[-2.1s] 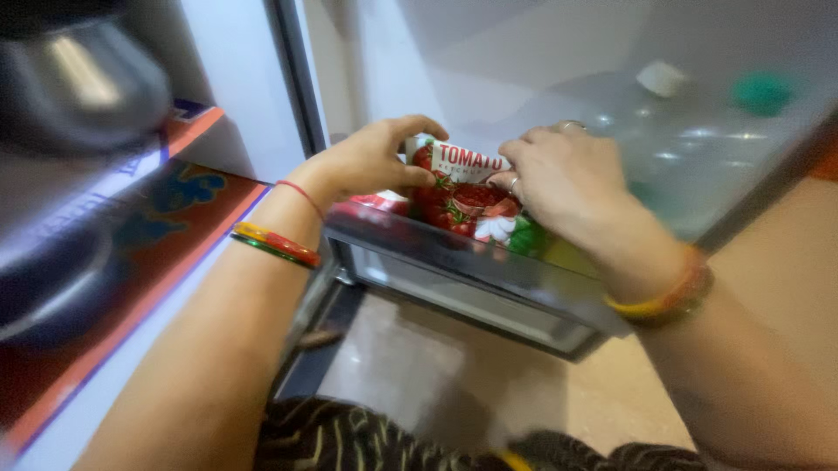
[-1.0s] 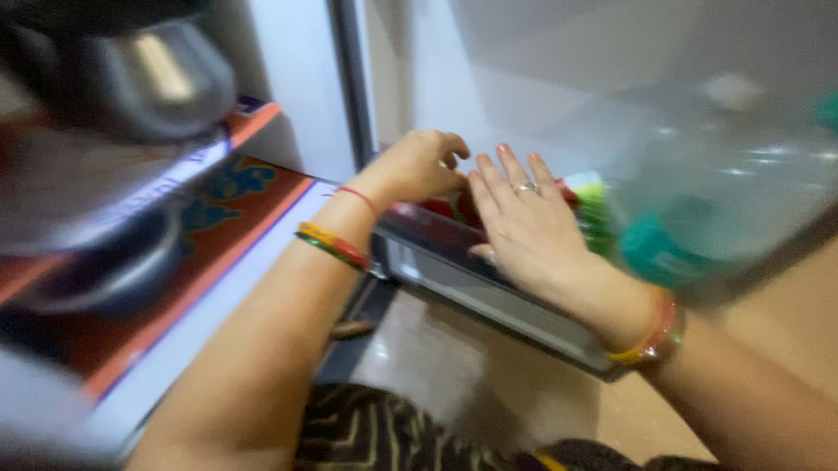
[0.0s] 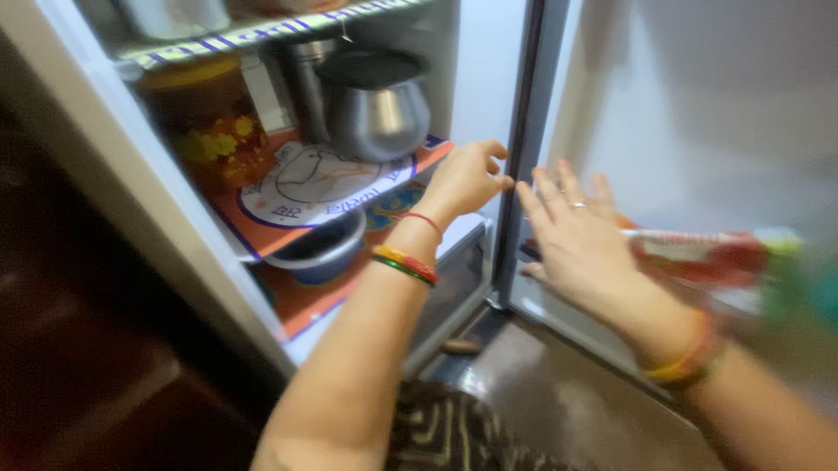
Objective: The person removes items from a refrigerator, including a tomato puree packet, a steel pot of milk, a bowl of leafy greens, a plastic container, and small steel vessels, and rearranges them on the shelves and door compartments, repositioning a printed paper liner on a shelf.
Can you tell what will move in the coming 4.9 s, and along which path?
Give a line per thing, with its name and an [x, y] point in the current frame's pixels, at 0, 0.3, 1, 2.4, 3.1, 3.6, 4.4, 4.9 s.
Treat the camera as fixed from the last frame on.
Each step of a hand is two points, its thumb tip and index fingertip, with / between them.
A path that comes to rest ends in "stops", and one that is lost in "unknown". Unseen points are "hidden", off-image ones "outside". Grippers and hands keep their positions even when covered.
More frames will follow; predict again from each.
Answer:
round steel pot with lid: [375, 107] [375, 107] [384, 121] [503, 260] [560, 334] [607, 396] [590, 400] [596, 398]
left hand: [509, 180]/[502, 156] [416, 105]/[406, 89] [341, 85]/[335, 88] [437, 236]/[436, 230] [505, 305]/[506, 297] [564, 370]/[563, 363] [550, 395]/[541, 385] [562, 396]/[554, 391]
right hand: [531, 275]/[526, 186] [448, 211]/[450, 132] [404, 76]/[408, 89] [549, 268]/[555, 245] [610, 357]/[616, 335] [644, 439]/[652, 445] [618, 451]/[627, 452] [616, 436]/[620, 438]

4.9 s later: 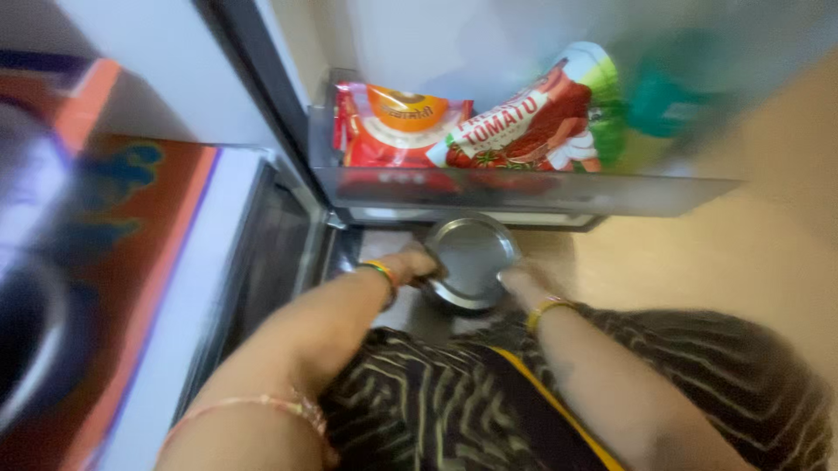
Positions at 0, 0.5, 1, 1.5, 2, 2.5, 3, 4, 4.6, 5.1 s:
round steel pot with lid: [470, 262] [456, 291] stops
blue and white colander of greens: [26, 334] [26, 334] [26, 334] [70, 330] [228, 293] [487, 291] [497, 284] [505, 284] stops
left hand: [445, 274]/[436, 271] [387, 261]/[378, 238] [55, 356]/[70, 356] [72, 369]/[66, 369] [168, 341]/[171, 337] [422, 298]/[424, 302] [453, 295]/[447, 298] [288, 301]/[223, 230] unknown
right hand: [500, 277]/[504, 273] [415, 287]/[425, 234] [150, 359]/[66, 314] [174, 376]/[97, 345] [272, 362]/[238, 350] [479, 356]/[475, 341] [510, 346]/[492, 316] [350, 333]/[277, 239] unknown

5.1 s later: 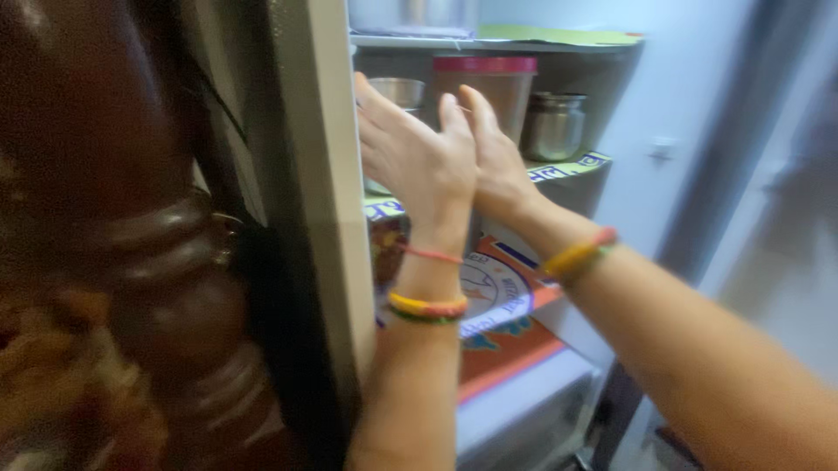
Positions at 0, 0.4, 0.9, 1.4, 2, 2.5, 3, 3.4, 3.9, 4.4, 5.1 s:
steel vessel topped with small bowl: [397, 102] [411, 123] [608, 244] outside outside outside outside stops
plastic container with pink lid: [495, 102] [495, 102] [495, 102] [495, 102] [495, 102] [495, 102] [495, 102] [495, 102] [495, 102] [493, 132] [512, 137]
left hand: [445, 93]/[345, 73] [430, 124]/[363, 111] [619, 234]/[575, 203] outside outside outside outside outside outside [489, 110]/[435, 118] [458, 105]/[449, 141]
right hand: [435, 154]/[469, 88] [420, 133]/[431, 114] [608, 250]/[618, 199] outside outside outside outside outside outside [556, 244]/[608, 173] [523, 170]/[570, 123]

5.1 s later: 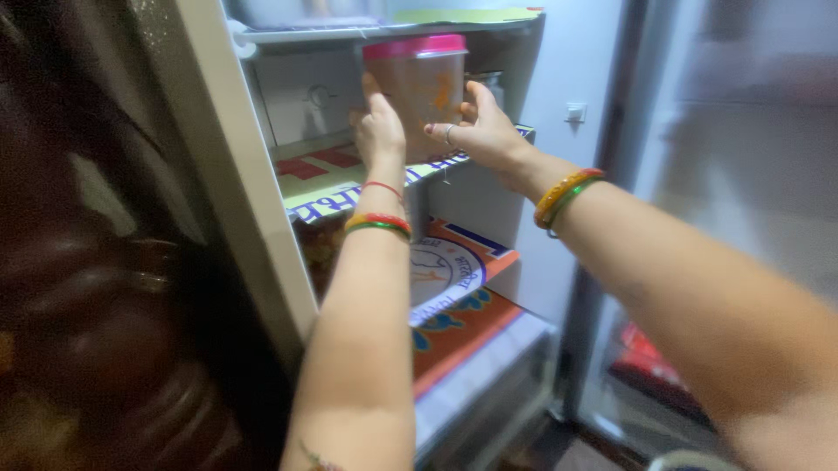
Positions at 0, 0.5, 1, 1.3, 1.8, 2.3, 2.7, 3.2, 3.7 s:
plastic container with pink lid: [416, 98] [458, 113] [634, 336] outside outside outside outside outside outside
left hand: [365, 74]/[367, 112] [392, 77]/[398, 94] [540, 267]/[560, 268] [681, 398]/[682, 409] [600, 464]/outside outside outside [567, 416]/[560, 368] [458, 110]/[430, 101]
right hand: [430, 128]/[470, 81] [482, 116]/[500, 98] [781, 317]/[687, 310] outside/[775, 450] outside outside outside [555, 454]/[596, 393] [508, 194]/[565, 148]

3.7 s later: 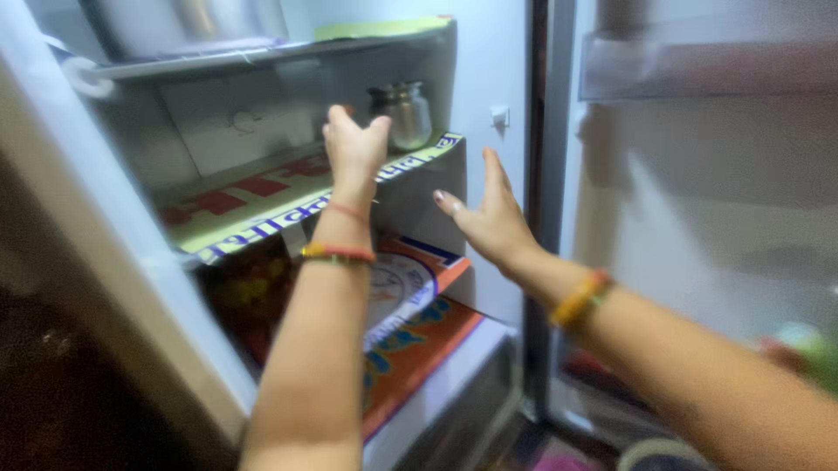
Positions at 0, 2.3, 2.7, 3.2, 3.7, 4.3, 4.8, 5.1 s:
small steel jar: [402, 115] [578, 371] outside outside outside outside stops
left hand: [384, 117]/[355, 110] [556, 401]/[565, 337] outside/[564, 457] outside/[546, 446] outside/[537, 449] [484, 356]/[475, 307] outside outside
right hand: [439, 197]/[491, 147] [613, 401]/[593, 369] outside outside outside [519, 445]/[551, 352] [272, 20]/outside outside

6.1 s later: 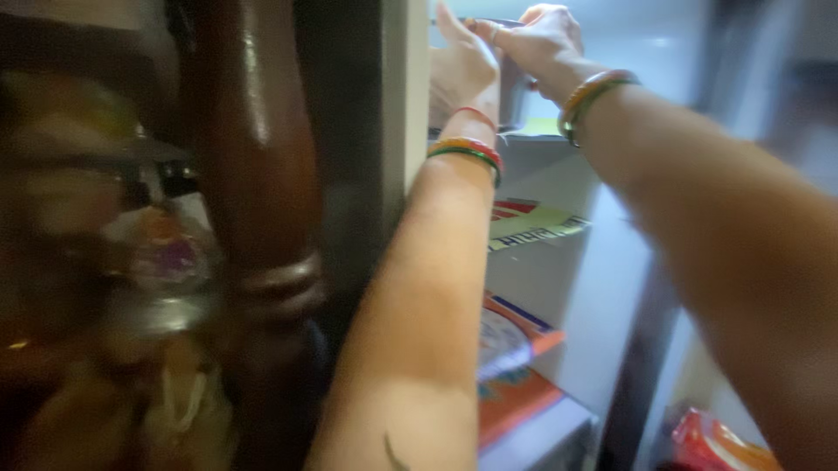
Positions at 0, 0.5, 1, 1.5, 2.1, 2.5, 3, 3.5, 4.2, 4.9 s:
steel pot of milk: [500, 76] [552, 71] [711, 136] outside outside hidden hidden hidden hidden hidden
left hand: [451, 6]/[452, 45] [435, 3]/[453, 63] [551, 38]/[546, 49] [791, 242]/[763, 260] outside outside outside outside outside outside
right hand: [480, 29]/[517, 46] [555, 18]/[583, 32] [738, 78]/[778, 81] outside unknown

